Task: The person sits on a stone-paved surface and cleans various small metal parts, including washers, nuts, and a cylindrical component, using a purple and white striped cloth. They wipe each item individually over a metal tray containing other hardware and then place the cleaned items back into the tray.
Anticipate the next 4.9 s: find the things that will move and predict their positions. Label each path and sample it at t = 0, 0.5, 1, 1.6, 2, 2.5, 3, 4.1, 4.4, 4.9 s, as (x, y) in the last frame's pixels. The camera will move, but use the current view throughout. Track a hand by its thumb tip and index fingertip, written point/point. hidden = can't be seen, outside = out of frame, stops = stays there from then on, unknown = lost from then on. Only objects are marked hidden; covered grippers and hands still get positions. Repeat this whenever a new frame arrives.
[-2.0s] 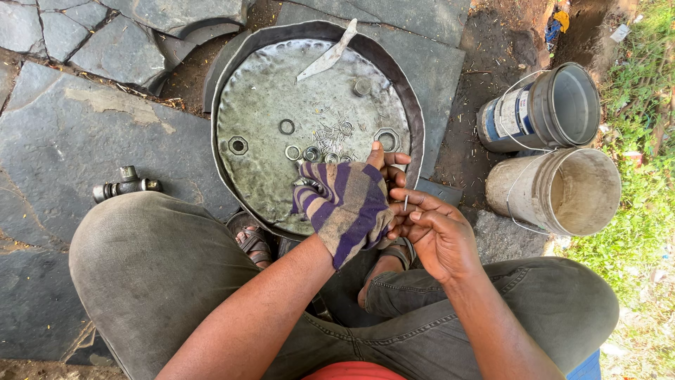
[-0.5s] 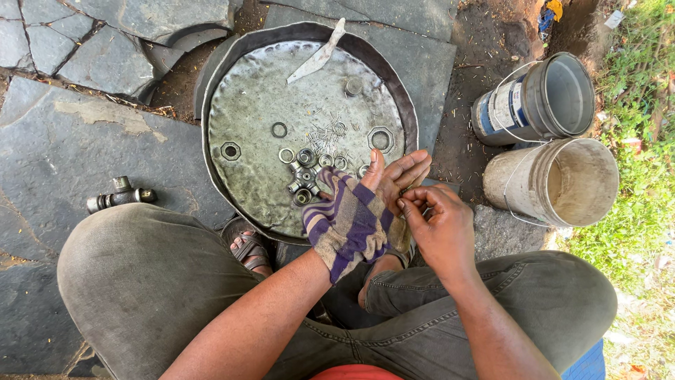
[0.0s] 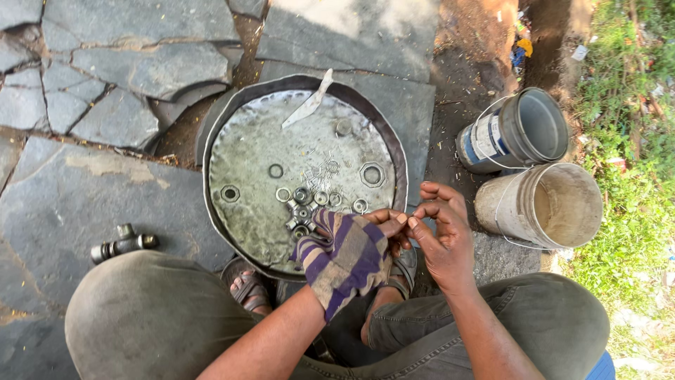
purple striped cloth: (344, 256) (332, 250) (363, 255) (417, 232) (452, 229) (383, 256) (393, 260) (414, 268) (417, 261) (397, 282)
small thin metal pin: (408, 215) hidden hidden hidden (374, 215) hidden hidden hidden hidden hidden
left hand: (400, 218)/(409, 226) (372, 196)/(376, 201) (360, 199)/(360, 201) (349, 203)/(346, 197) (369, 222)/(364, 218) (376, 261)/(380, 251) (365, 278)/(367, 266) (396, 282)/(397, 276) (367, 274)/(363, 276) (394, 279)/(398, 276)
right hand: (413, 222)/(417, 220) (384, 256)/(387, 215) (465, 234)/(446, 217) (439, 240)/(433, 214) (443, 240)/(447, 213) (386, 256)/(379, 234) (389, 267)/(380, 242) (404, 289)/(390, 266) (411, 301)/(404, 270) (399, 274)/(386, 260)

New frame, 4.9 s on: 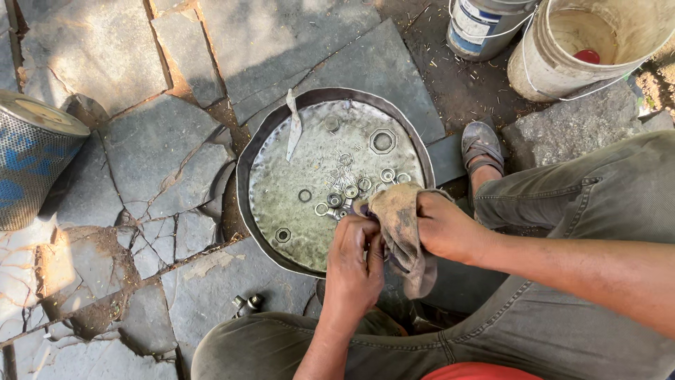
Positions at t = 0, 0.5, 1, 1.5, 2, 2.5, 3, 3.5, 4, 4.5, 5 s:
purple striped cloth: (401, 230) (403, 220) (404, 208) (417, 194) (442, 289) (433, 284) (394, 298) (375, 279) (367, 285) (358, 279) (366, 252)
small thin metal pin: hidden hidden hidden hidden hidden hidden hidden hidden (395, 217) (385, 215) (398, 198)
left hand: (379, 235)/(375, 233) (383, 244)/(374, 241) (391, 255)/(390, 264) (347, 213)/(357, 221) (415, 237)/(422, 247) (454, 257)/(460, 262) (419, 239)/(423, 237) (400, 228)/(402, 221) (394, 220)/(401, 233) (366, 212)/(383, 227) (381, 197)/(381, 198)
right hand: (394, 224)/(383, 217) (415, 238)/(393, 229) (425, 220)/(415, 216) (435, 216)/(423, 207) (457, 278)/(448, 275) (431, 254)/(425, 256) (409, 298)/(387, 285) (386, 291)/(378, 249) (410, 220)/(405, 212) (392, 218)/(395, 209) (393, 253)/(394, 246)

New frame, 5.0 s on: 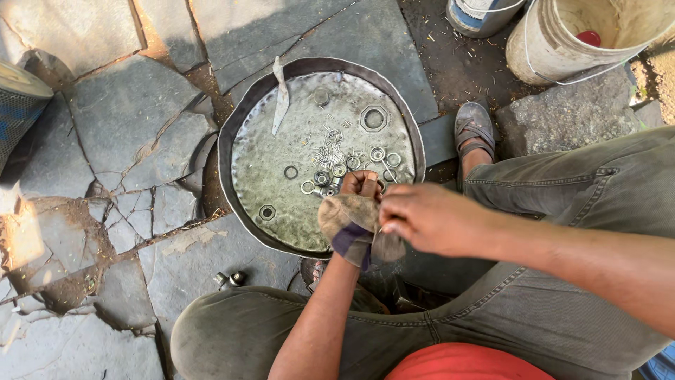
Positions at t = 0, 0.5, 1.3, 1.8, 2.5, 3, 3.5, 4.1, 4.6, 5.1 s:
purple striped cloth: (356, 229) (376, 218) (351, 221) (354, 228) (349, 225) (351, 229) (359, 228) (357, 227) (357, 226) (331, 216)
small thin metal pin: (394, 173) (410, 152) hidden hidden hidden hidden (387, 188) (385, 195) (383, 197) hidden
left hand: (373, 173)/(373, 175) (401, 195)/(401, 181) (380, 197)/(371, 191) (387, 201)/(389, 192) (380, 202)/(371, 191) (385, 206)/(384, 191) (417, 218)/(388, 190) (374, 197)/(381, 194) (388, 208)/(390, 205) (357, 171)/(351, 178)
right hand: (385, 230)/(387, 223) (416, 150)/(420, 142) (393, 198)/(394, 188) (388, 205)/(389, 195) (389, 197)/(391, 188) (385, 204)/(387, 196) (397, 179)/(396, 184) (394, 188)/(394, 195) (393, 191)/(392, 195) (409, 156)/(401, 145)

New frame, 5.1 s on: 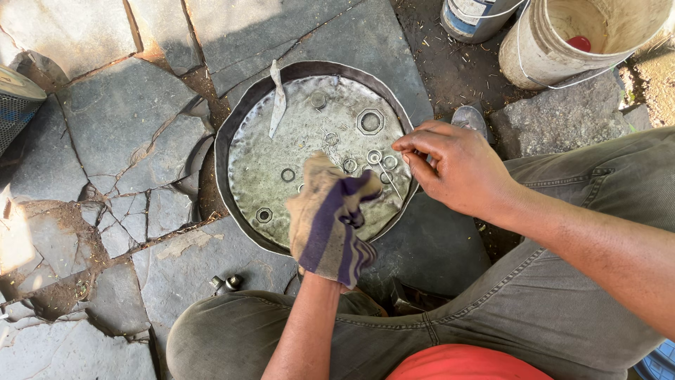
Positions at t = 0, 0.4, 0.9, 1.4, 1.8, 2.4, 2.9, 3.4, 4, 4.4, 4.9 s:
purple striped cloth: (329, 220) (326, 218) (337, 218) (340, 223) (404, 159) (506, 90) (413, 200) (388, 201) (393, 200) (361, 200) (376, 188)
left hand: (355, 175)/(349, 181) (327, 176)/(340, 172) (353, 190)/(369, 191) (354, 191)/(364, 180) (368, 198)/(369, 181) (328, 182)/(323, 161) (360, 181)/(360, 160) (363, 187)/(367, 180) (385, 205)/(384, 201) (366, 195)/(369, 198) (343, 183)/(348, 187)
right hand: (406, 160)/(399, 149) (384, 260)/(384, 228) (392, 257)/(388, 241) (386, 201)/(379, 195) (479, 74)/(476, 57) (545, 47)/(551, 39) (394, 184)/(395, 169) (386, 197)/(385, 185) (391, 189)/(374, 181) (399, 195)/(387, 168) (392, 178)/(395, 187)

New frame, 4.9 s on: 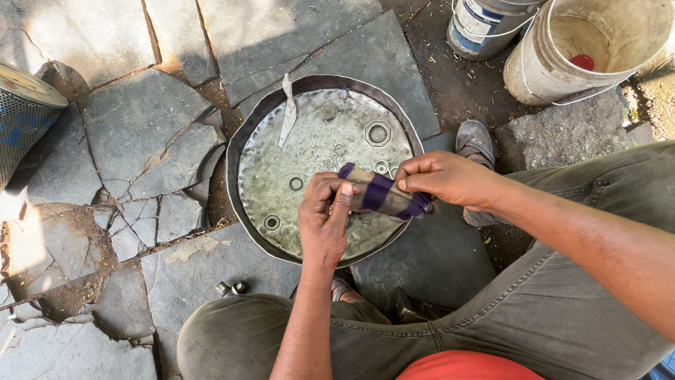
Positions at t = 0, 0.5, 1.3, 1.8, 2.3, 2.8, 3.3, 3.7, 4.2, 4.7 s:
purple striped cloth: (382, 194) (392, 204) (387, 179) (399, 200) (407, 201) (395, 194) (395, 193) (405, 198) (381, 183) (402, 207)
left hand: (350, 188)/(355, 192) (349, 190)/(356, 195) (380, 202)/(375, 211) (385, 205)/(380, 207) (388, 230)/(394, 209) (382, 213)/(376, 219) (383, 206)/(379, 209) (380, 205)/(377, 200) (383, 210)/(378, 207) (378, 206)/(376, 202)
right hand: (398, 185)/(400, 194) (412, 207)/(398, 210) (394, 204)/(382, 185) (397, 206)/(396, 199) (405, 202)/(397, 205) (395, 209)/(383, 197) (401, 205)/(396, 204) (403, 182)/(387, 182) (399, 206)/(403, 201) (399, 201)/(394, 205)

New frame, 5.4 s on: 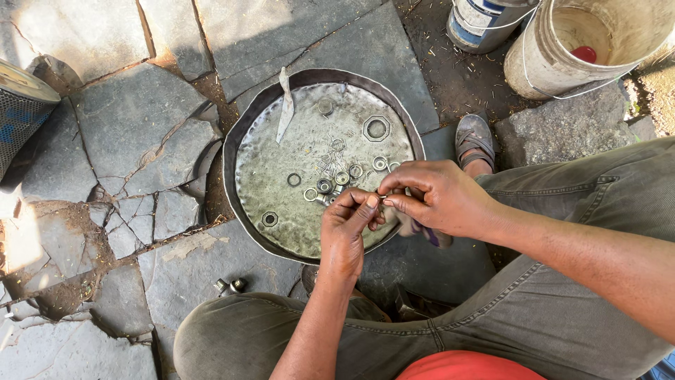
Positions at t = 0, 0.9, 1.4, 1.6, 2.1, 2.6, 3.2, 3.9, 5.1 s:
purple striped cloth: (420, 225) (407, 248) (363, 204) (369, 204) (369, 210) (367, 208) (366, 200) (372, 200) (369, 217)
left hand: (373, 199)/(376, 202) (393, 218)/(400, 216) (377, 207)/(374, 188) (380, 203)/(379, 190) (378, 203)/(377, 195) (379, 203)/(379, 200) (378, 202)/(377, 196) (385, 205)/(380, 196) (369, 207)/(370, 197)
right hand: (389, 203)/(381, 189) (391, 189)/(388, 180) (394, 201)/(395, 192) (394, 200)/(397, 192) (392, 201)/(396, 194) (397, 206)/(395, 194) (391, 201)/(396, 195) (398, 195)/(403, 209) (394, 205)/(393, 201)

